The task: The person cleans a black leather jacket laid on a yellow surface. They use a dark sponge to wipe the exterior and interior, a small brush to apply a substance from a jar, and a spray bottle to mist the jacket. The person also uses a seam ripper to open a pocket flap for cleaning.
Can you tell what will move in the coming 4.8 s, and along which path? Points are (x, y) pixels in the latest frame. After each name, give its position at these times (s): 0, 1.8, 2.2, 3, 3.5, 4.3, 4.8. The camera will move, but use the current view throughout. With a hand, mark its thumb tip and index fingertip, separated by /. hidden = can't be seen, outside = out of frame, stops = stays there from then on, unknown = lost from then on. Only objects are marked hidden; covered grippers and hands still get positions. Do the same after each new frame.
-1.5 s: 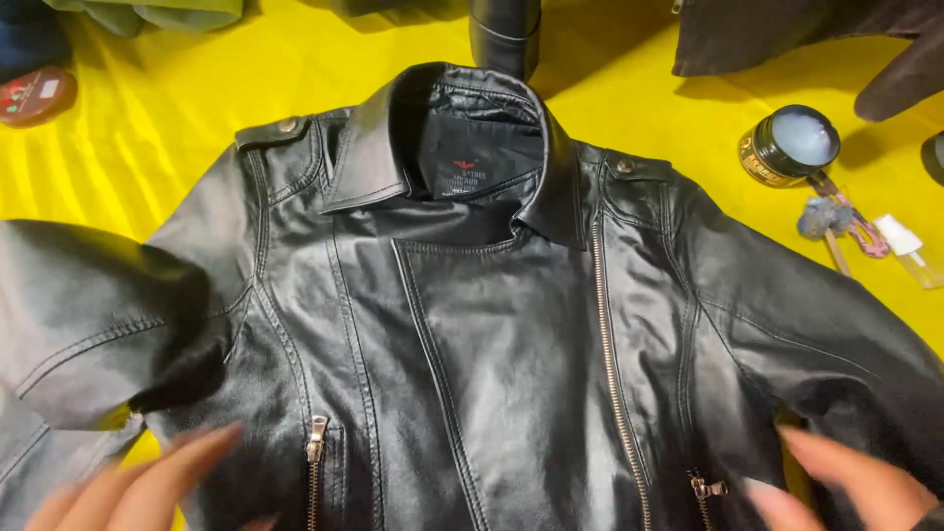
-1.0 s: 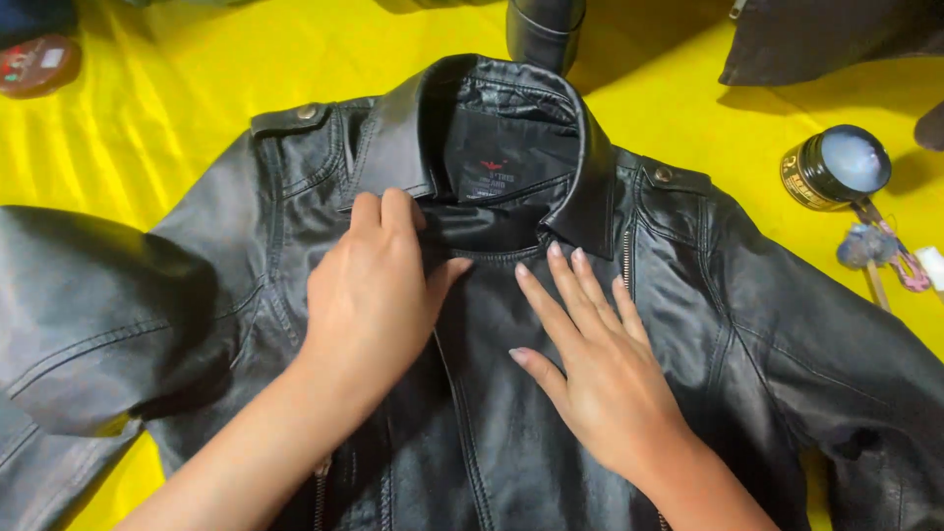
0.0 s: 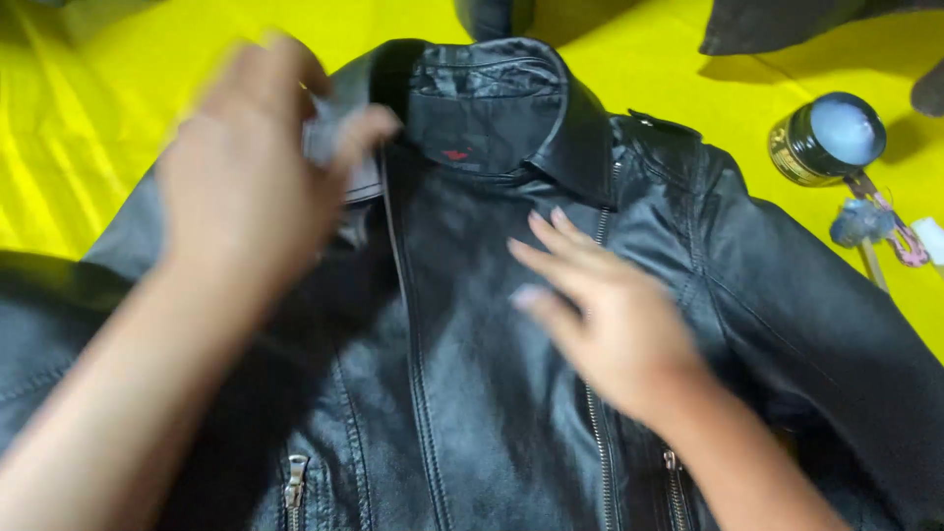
black leather jacket: (472, 435) (452, 279) (456, 283) (454, 286) (451, 289) (467, 295) (462, 303)
left hand: (376, 121)/(309, 95) (280, 57)/(193, 3) (404, 258)/(377, 171) outside/(376, 465) unknown

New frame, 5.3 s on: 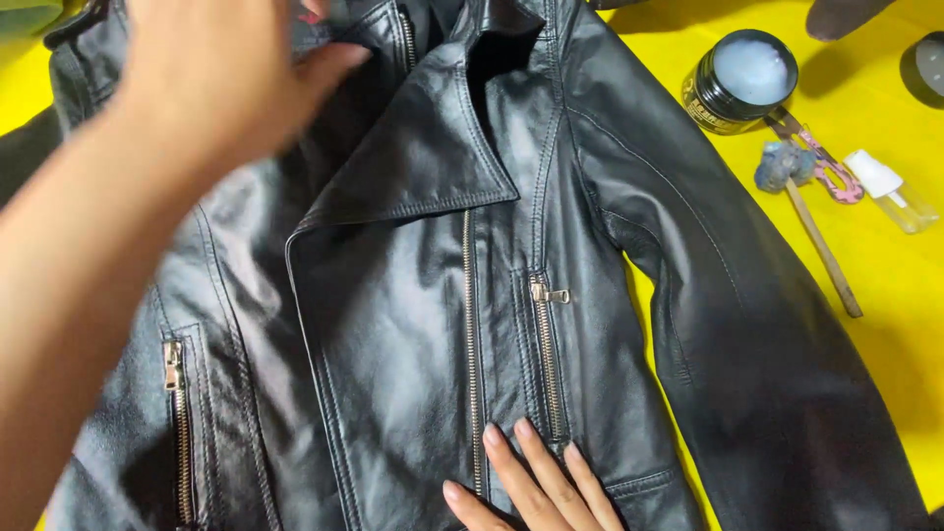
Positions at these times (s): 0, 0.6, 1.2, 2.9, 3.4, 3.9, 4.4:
black leather jacket: (361, 310) (377, 291) (379, 285) (377, 301) stops
wooden stick brush with blue cloth tip: (810, 224) (810, 224) (810, 224) hidden (883, 175) (432, 333) (396, 383)
right hand: (469, 518)/(448, 475) (464, 526)/(435, 493) outside/(424, 524) unknown

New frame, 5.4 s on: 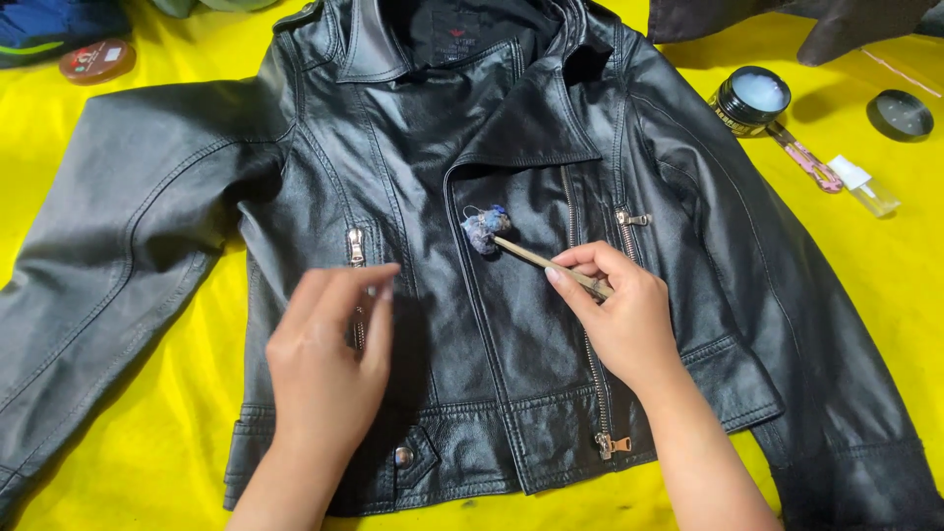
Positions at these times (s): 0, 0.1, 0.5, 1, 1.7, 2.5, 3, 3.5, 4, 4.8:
wooden stick brush with blue cloth tip: (528, 257) (530, 255) (554, 239) (582, 356) (531, 415) (517, 411) (511, 415) (526, 410) (533, 410) (518, 393)
left hand: (385, 297)/(396, 276) (433, 323)/(426, 304) (533, 373)/(496, 347) (471, 323)/(497, 311) (482, 332)/(510, 312) (417, 312)/(496, 309) (413, 311)/(492, 307) (412, 311)/(500, 303) (410, 311)/(496, 299) (410, 314)/(492, 305)
right hand: (552, 274)/(555, 270) (553, 274)/(556, 271) (581, 268)/(584, 260) (607, 380)/(607, 372) (545, 441)/(551, 433) (534, 435)/(539, 439) (523, 444)/(536, 450) (539, 442)/(554, 455) (541, 443)/(562, 457) (525, 432)/(547, 443)

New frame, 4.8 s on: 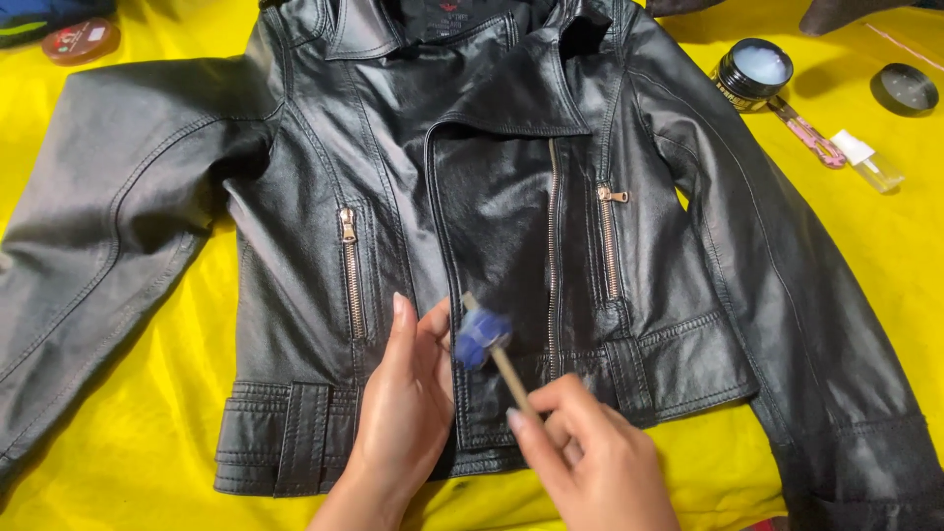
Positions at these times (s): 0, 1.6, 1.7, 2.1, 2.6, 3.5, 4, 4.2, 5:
black leather jacket: (472, 214) (480, 210) (482, 210) (483, 193) (479, 207) (482, 218) stops
wooden stick brush with blue cloth tip: (512, 379) hidden hidden hidden hidden outside stops
small clear spray bottle with white nozzle: (864, 161) (864, 161) (864, 161) (864, 161) (813, 165) (564, 335) (560, 339) (563, 342) (531, 352)
left hand: (400, 299)/(485, 290) (502, 333)/(500, 280) (501, 332)/(502, 283) (514, 332)/(509, 282) (497, 323)/(508, 288) (472, 289)/(491, 258) (493, 327)/(513, 300) (491, 328)/(513, 299) (484, 326)/(507, 301)

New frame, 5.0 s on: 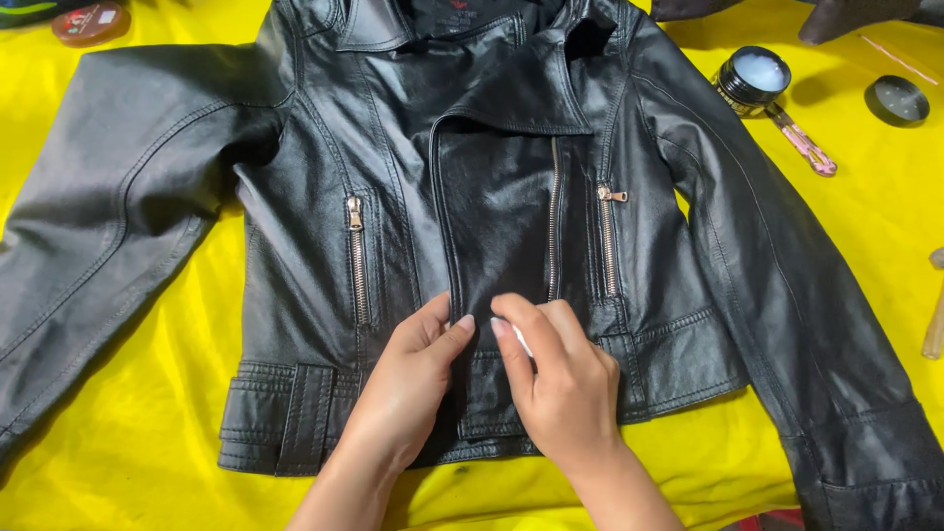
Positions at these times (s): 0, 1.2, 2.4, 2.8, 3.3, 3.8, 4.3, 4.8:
small clear spray bottle with white nozzle: (522, 339) (575, 370) (573, 369) (570, 368) (567, 364) (567, 362) (570, 358) (591, 349)
right hand: (504, 327)/(499, 301) (546, 349)/(563, 386) (547, 340)/(565, 384) (538, 339)/(558, 381) (536, 337)/(556, 381) (540, 335)/(561, 377) (540, 332)/(562, 375) (537, 322)/(572, 379)

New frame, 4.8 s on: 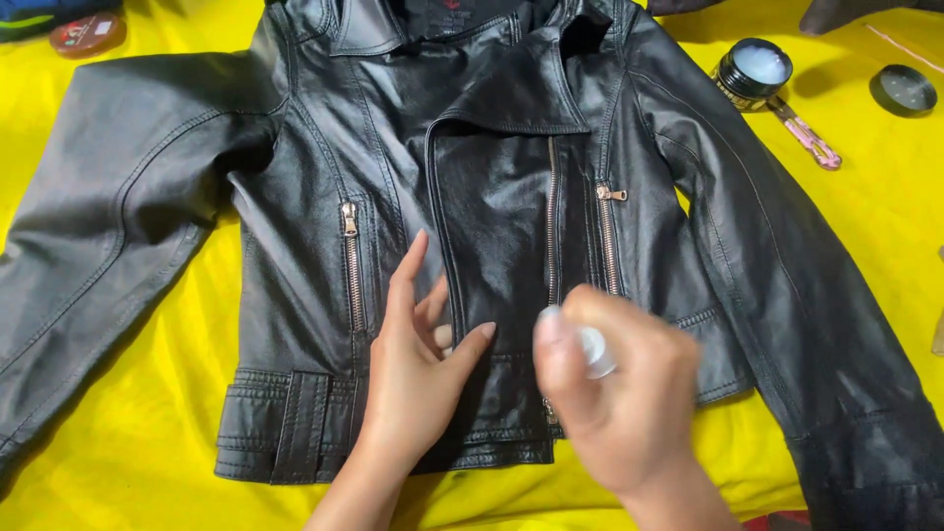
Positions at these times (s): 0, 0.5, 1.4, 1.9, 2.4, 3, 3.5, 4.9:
small clear spray bottle with white nozzle: (594, 351) (526, 400) (499, 404) (505, 391) (722, 281) (888, 196) (856, 192) (856, 192)
left hand: (490, 331)/(426, 235) (483, 327)/(487, 277) (485, 328)/(481, 273) (486, 326)/(481, 275) (486, 327)/(487, 279) (487, 330)/(491, 290) (485, 322)/(488, 282) (451, 172)/(470, 175)
right hand: (539, 324)/(577, 381) (492, 378)/(530, 414) (462, 381)/(498, 410) (464, 375)/(492, 404) (511, 337)/(528, 392) (848, 193)/(877, 173) (892, 232)/(896, 209) (788, 187)/(810, 165)

